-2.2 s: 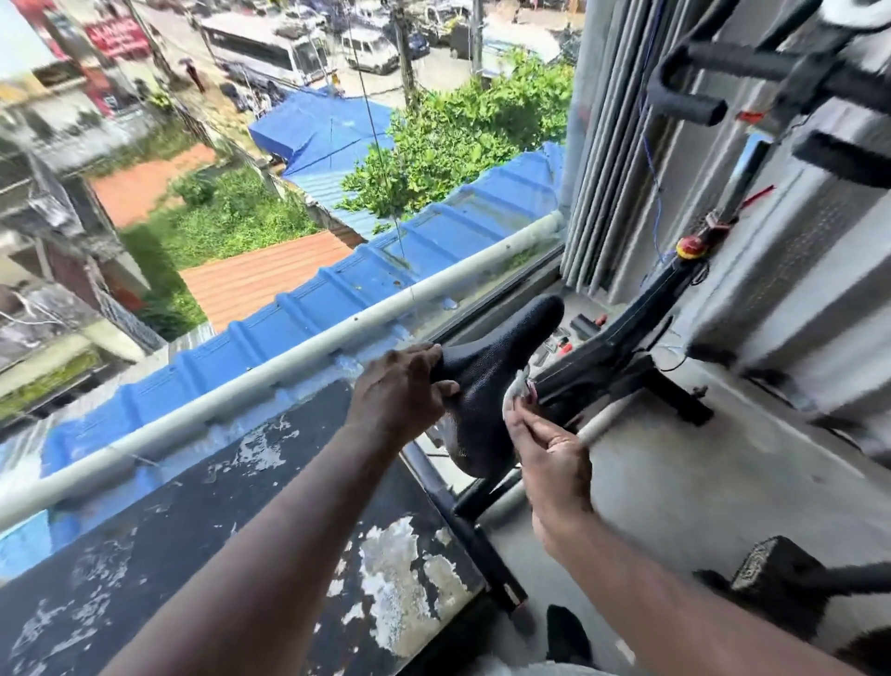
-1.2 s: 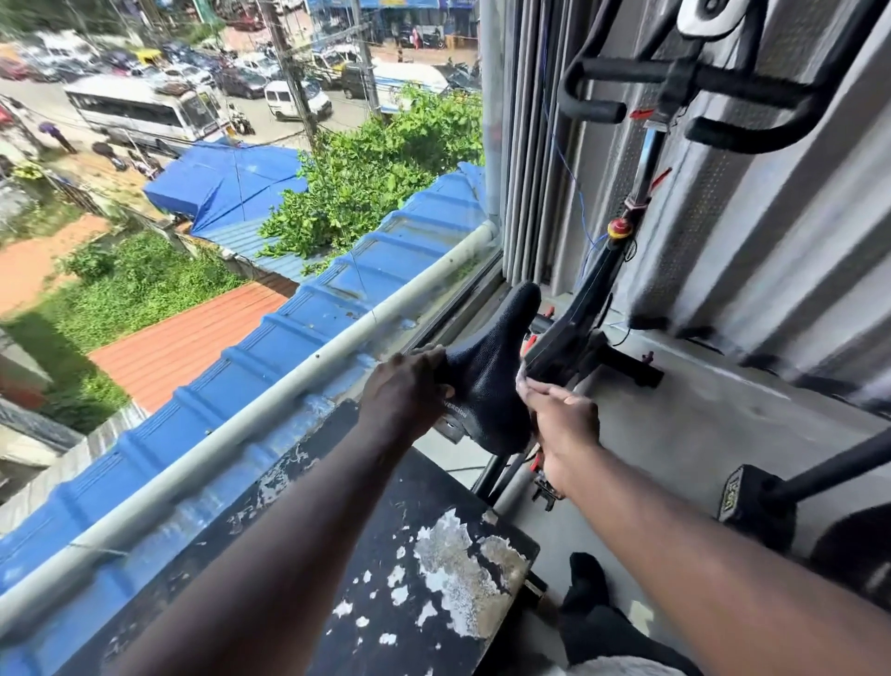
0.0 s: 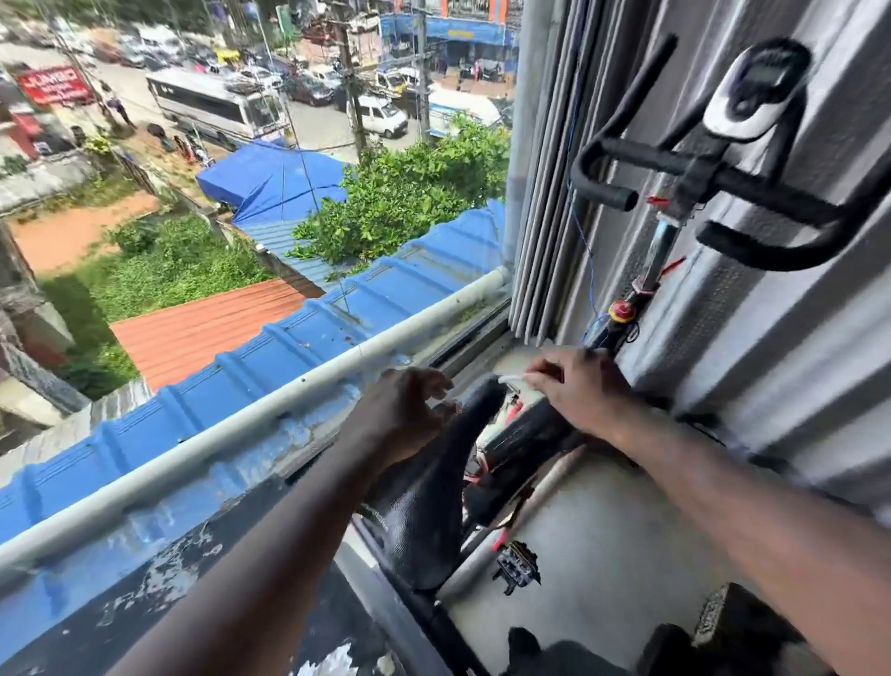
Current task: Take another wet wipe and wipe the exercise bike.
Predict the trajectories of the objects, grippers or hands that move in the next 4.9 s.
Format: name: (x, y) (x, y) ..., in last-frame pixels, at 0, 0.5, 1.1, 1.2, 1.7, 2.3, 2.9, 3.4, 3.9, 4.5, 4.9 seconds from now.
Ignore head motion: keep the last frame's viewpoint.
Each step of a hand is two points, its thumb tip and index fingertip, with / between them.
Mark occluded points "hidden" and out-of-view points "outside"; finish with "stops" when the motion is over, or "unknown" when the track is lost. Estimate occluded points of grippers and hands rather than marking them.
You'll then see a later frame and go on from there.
white wet wipe: (515, 381) (770, 245) (704, 230) (694, 220) (693, 223) (757, 244) (793, 250) (819, 234) (829, 250) (736, 251) (754, 268)
left hand: (462, 399)/(459, 385) (634, 291)/(626, 288) (643, 231)/(657, 203) (647, 234)/(662, 205) (647, 246)/(667, 207) (632, 250)/(662, 207) (725, 230)/(727, 224) (730, 221)/(727, 237) (725, 224)/(731, 232) (707, 216)/(709, 209) (701, 217)/(698, 217)
right hand: (540, 372)/(538, 375) (779, 231)/(777, 239) (737, 249)/(711, 225) (724, 243)/(695, 226) (710, 243)/(688, 231) (777, 244)/(766, 250) (832, 259)/(808, 241) (839, 250)/(815, 237) (831, 270)/(838, 248) (733, 253)/(745, 240) (751, 267)/(756, 258)

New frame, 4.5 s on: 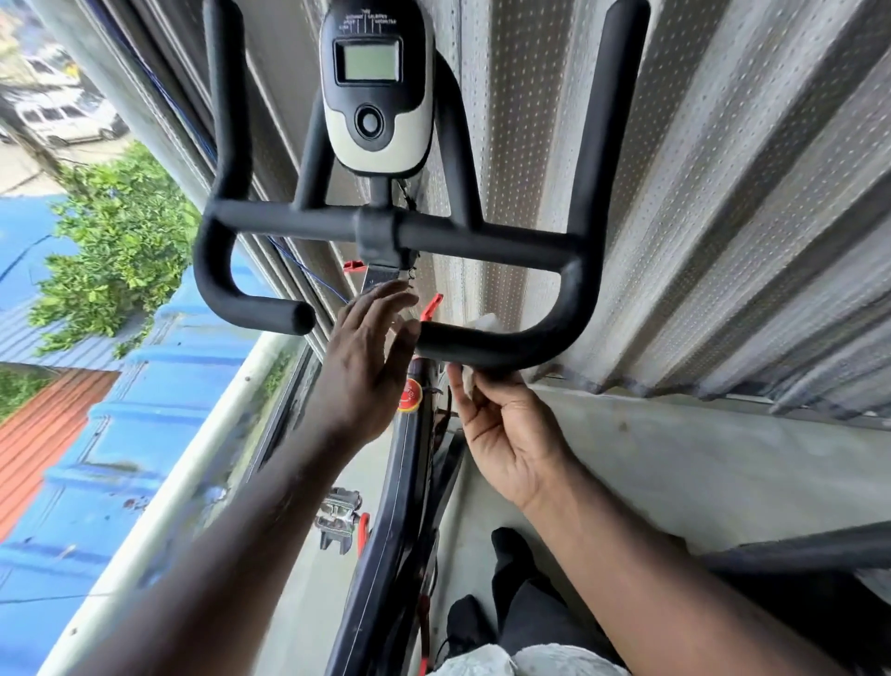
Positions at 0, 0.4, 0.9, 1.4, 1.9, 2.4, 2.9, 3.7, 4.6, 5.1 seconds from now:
white wet wipe: (471, 374) (506, 378) (586, 260) (557, 272) (522, 276) (534, 278) (493, 246) (440, 113) (453, 72) (460, 95)
left hand: (410, 320)/(411, 296) (403, 321)/(406, 305) (480, 316)/(457, 339) (480, 324)/(456, 341) (475, 319)/(450, 340) (468, 325)/(444, 345) (469, 325)/(443, 344) (475, 315)/(454, 333) (459, 282)/(436, 227) (448, 285)/(436, 230)
right hand: (468, 374)/(474, 354) (501, 381)/(502, 355) (587, 292)/(576, 278) (570, 232)/(539, 260) (536, 241)/(526, 267) (570, 257)/(572, 280) (557, 228)/(534, 261) (477, 141)/(456, 138) (474, 90)/(456, 87) (475, 143)/(465, 137)

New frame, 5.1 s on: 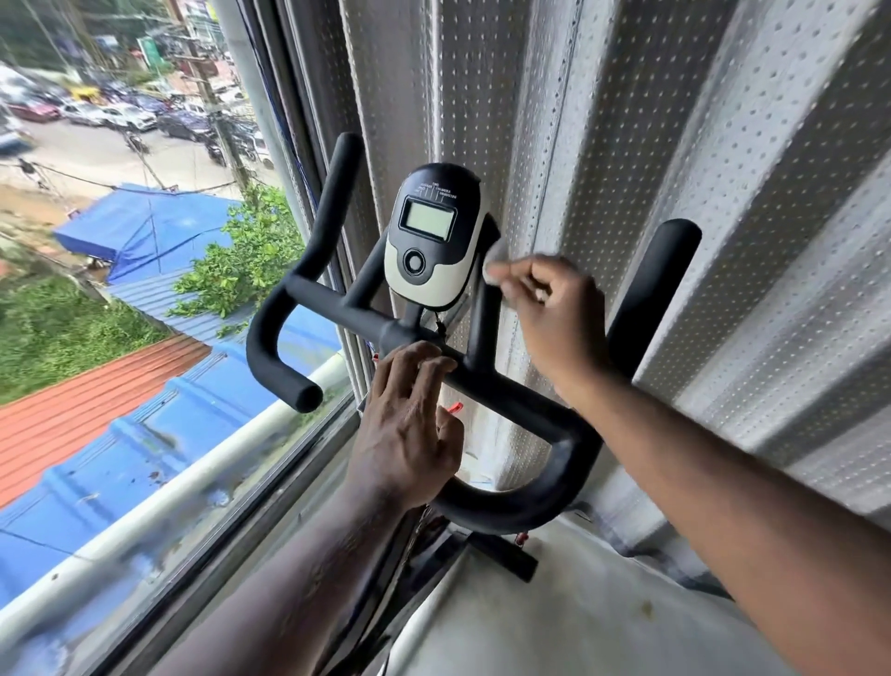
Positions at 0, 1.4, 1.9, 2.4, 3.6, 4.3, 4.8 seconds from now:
white wet wipe: (496, 261) (620, 334) (659, 227) (662, 231) (650, 235) (633, 371) (689, 258)
left hand: (438, 417)/(445, 363) (458, 415)/(462, 363) (501, 429)/(499, 376) (500, 428)/(501, 379) (500, 422)/(503, 376) (493, 416)/(501, 374) (491, 420)/(502, 374)
right hand: (500, 302)/(491, 295) (675, 315)/(636, 308) (710, 240)/(687, 224) (698, 255)/(671, 231) (663, 233)/(636, 244) (628, 401)/(633, 365) (674, 295)/(684, 258)

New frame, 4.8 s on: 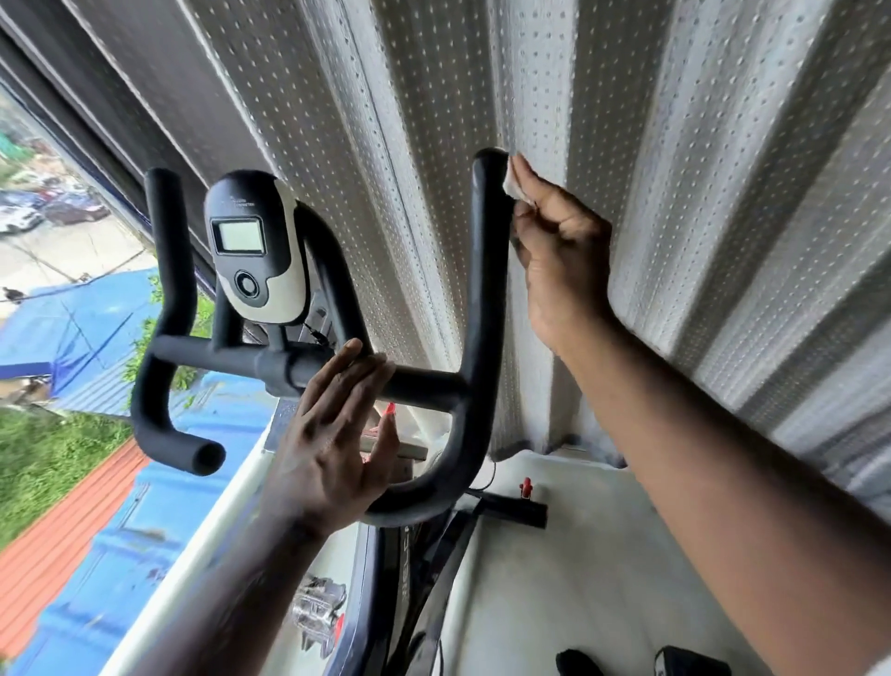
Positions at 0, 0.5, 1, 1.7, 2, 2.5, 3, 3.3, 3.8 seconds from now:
white wet wipe: (515, 184) (489, 460) (507, 388) (453, 352) (437, 263) (446, 283) (472, 152) (415, 320) (262, 379)
left hand: (384, 412)/(380, 363) (384, 408)/(380, 364) (339, 413)/(368, 371) (343, 412)/(370, 373) (355, 411)/(369, 367) (369, 408)/(374, 362) (376, 423)/(373, 367) (300, 462)/(300, 417) (211, 493)/(201, 436)
right hand: (515, 226)/(512, 186) (481, 481)/(491, 433) (486, 437)/(500, 379) (501, 399)/(450, 363) (504, 254)/(454, 236) (487, 254)/(439, 250) (508, 171)/(483, 139) (453, 330)/(420, 289) (308, 395)/(292, 401)

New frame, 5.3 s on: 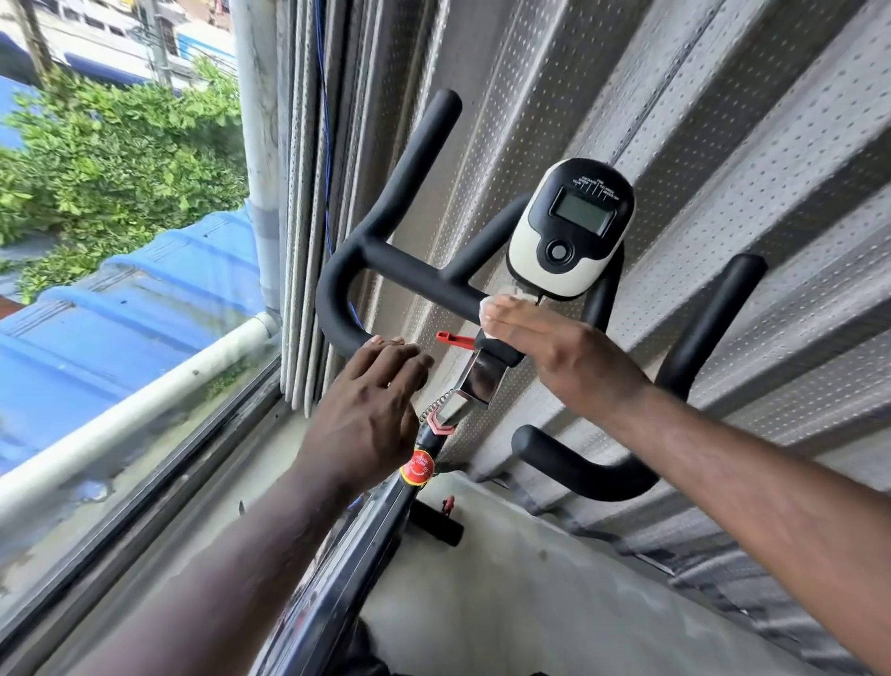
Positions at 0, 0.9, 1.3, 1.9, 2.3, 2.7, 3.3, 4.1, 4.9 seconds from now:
white wet wipe: (493, 312) (477, 178) (432, 227) (378, 235) (348, 233) (419, 96) (423, 124) (450, 91) hidden
left hand: (397, 403)/(422, 358) (409, 391)/(426, 360) (409, 392)/(427, 359) (364, 344)/(332, 304) (362, 344)/(331, 306) (361, 305)/(338, 272) (360, 232)/(354, 239) (358, 243)/(356, 240) (357, 226)/(354, 238)
right hand: (546, 333)/(490, 315) (514, 174)/(506, 187) (471, 224)/(460, 233) (398, 252)/(381, 249) (377, 246)/(357, 244) (433, 99)/(421, 106) (407, 174)/(394, 182) (451, 101)/(448, 99) (468, 98)/(460, 92)

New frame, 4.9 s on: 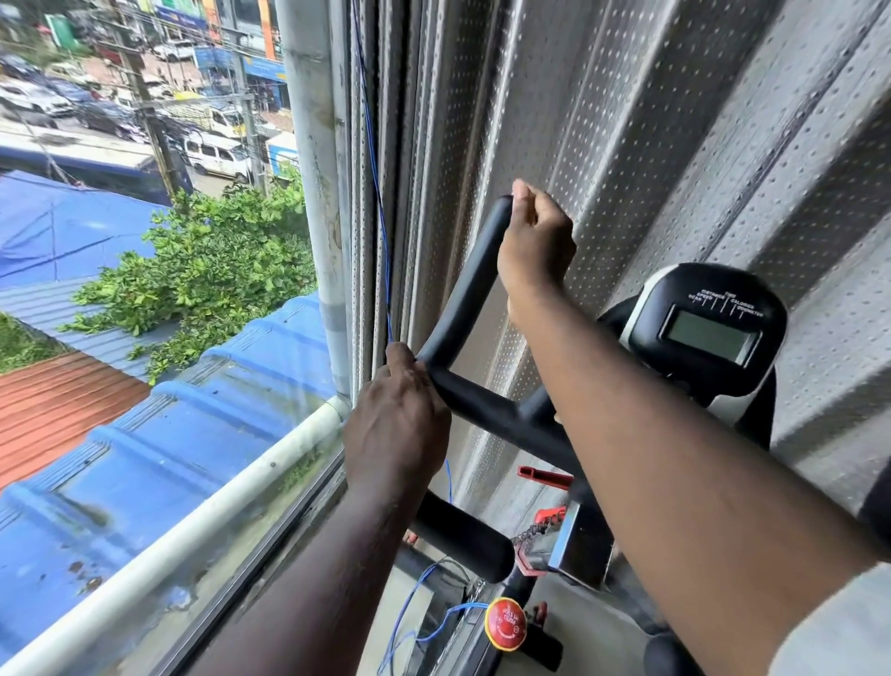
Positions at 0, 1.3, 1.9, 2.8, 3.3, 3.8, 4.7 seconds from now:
white wet wipe: hidden (465, 332) (490, 227) (517, 199) (528, 185) (495, 210) (522, 135)
left hand: (417, 364)/(414, 377) (401, 376)/(409, 386) (400, 372)/(404, 389) (395, 396)/(399, 385) (396, 391)/(397, 387) (396, 384)/(399, 386) (386, 390)/(392, 387)
right hand: (533, 200)/(523, 192) (468, 355)/(474, 343) (522, 222)/(508, 220) (523, 212)/(496, 201) (546, 224)/(533, 179) (515, 213)/(500, 207) (566, 120)/(557, 89)

